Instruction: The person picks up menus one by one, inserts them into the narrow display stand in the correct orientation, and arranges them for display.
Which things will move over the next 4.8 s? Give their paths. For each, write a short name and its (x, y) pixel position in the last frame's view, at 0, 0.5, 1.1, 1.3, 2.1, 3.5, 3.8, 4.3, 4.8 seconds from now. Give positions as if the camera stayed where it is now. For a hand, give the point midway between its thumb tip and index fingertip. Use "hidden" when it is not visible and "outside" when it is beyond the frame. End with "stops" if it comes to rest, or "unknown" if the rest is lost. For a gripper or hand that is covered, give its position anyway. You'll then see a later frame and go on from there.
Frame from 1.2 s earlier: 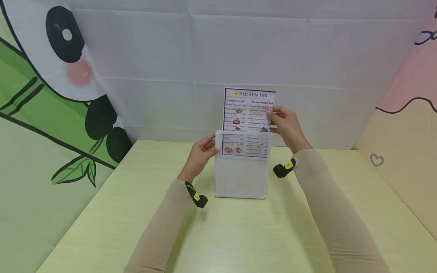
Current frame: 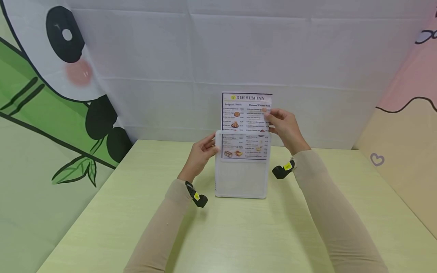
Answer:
Dim Sum Inn menu sheet: (245, 127) (245, 130) (245, 131) (245, 131) (246, 130) (245, 134) stops

